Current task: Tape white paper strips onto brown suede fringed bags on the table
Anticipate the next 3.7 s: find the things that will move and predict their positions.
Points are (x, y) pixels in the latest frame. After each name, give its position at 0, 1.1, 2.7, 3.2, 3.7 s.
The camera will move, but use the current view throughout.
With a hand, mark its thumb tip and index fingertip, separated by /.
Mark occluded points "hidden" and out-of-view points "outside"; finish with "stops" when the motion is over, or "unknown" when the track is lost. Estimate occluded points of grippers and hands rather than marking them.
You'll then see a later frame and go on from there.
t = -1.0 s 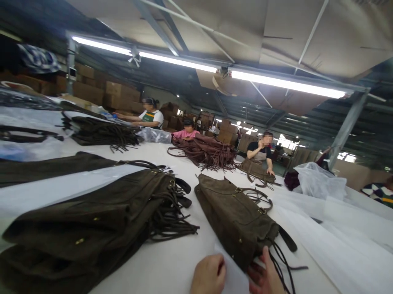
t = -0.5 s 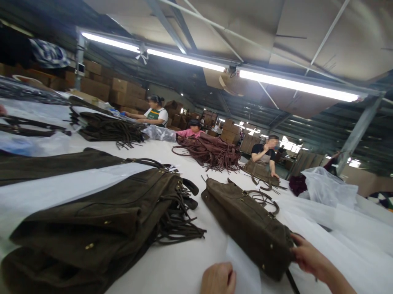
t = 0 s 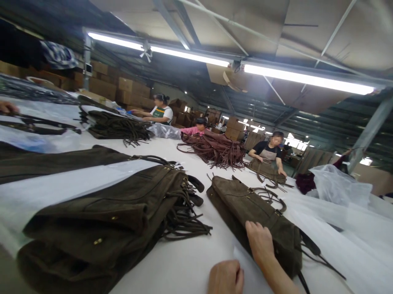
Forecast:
brown suede fringed bag: (257, 222) (257, 219) hidden (337, 204) (309, 243)
white paper strip: (248, 270) (257, 268) (254, 261) stops
left hand: (239, 271)/(240, 281) (251, 282)/(253, 277) outside unknown
right hand: (254, 232)/(247, 224) (259, 224)/(251, 212) unknown

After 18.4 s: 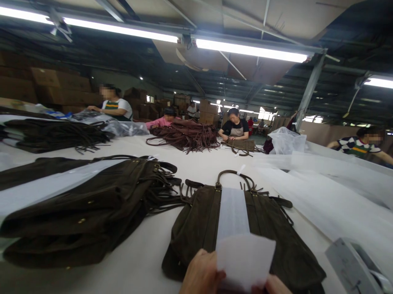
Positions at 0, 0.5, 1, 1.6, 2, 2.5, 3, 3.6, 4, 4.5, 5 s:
white paper strip: (236, 238) (236, 233) (234, 229) (234, 221) (238, 219) (238, 220) (239, 214) (241, 217) (240, 220) (235, 223) (233, 220)
piece of clear tape: hidden hidden hidden hidden hidden hidden hidden outside outside (308, 264) (243, 214)
left hand: (220, 273)/(222, 273) (218, 265)/(229, 238) (223, 257)/(226, 253) (239, 245)/(240, 230) (239, 241)/(240, 226) (241, 242)/(241, 227) (240, 236)/(241, 223) (243, 233)/(242, 221) (243, 238)/(243, 229) (244, 246)/(243, 232) (244, 253)/(247, 232)

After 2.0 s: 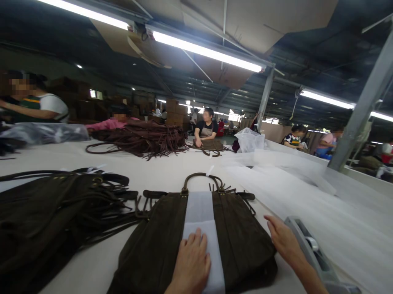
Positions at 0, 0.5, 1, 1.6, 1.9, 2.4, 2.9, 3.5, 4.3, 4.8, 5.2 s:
piece of clear tape: hidden hidden hidden (357, 272) outside (266, 257) (208, 223) (211, 222) (211, 225) stops
left hand: (205, 255)/(207, 237) (206, 255)/(207, 238) (206, 248)/(207, 233) (208, 244)/(209, 231) (208, 250)/(209, 240) (210, 258)/(210, 242) (210, 266)/(214, 241) (214, 263)/(218, 240) stops
right hand: (268, 223)/(262, 219) (277, 246)/(271, 237) (327, 242)/(327, 255) (355, 269)/(366, 288) outside (245, 260)/(240, 269) (215, 223)/(212, 224) (224, 219)/(213, 216) (214, 217)/(216, 219) (213, 216)/(216, 214) (213, 221)/(215, 207)

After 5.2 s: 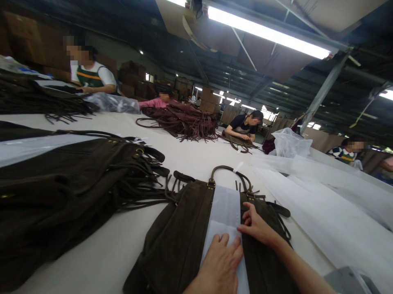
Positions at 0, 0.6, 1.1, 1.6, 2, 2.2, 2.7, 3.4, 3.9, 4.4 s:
piece of clear tape: hidden hidden hidden hidden outside outside (303, 291) (211, 224) (210, 223) (214, 223)
left hand: (241, 277)/(244, 249) (233, 267)/(230, 237) (225, 245)/(221, 226) (216, 230)/(220, 226) (216, 228)/(220, 225) (216, 227)/(220, 224) (211, 249)/(215, 244) (213, 259)/(217, 244) (211, 260)/(216, 253) (209, 259)/(215, 254)
right hand: (239, 221)/(242, 205) (245, 209)/(244, 210) outside/(335, 291) outside outside outside outside (215, 218)/(212, 221) (212, 215)/(214, 218) (215, 211)/(219, 209)

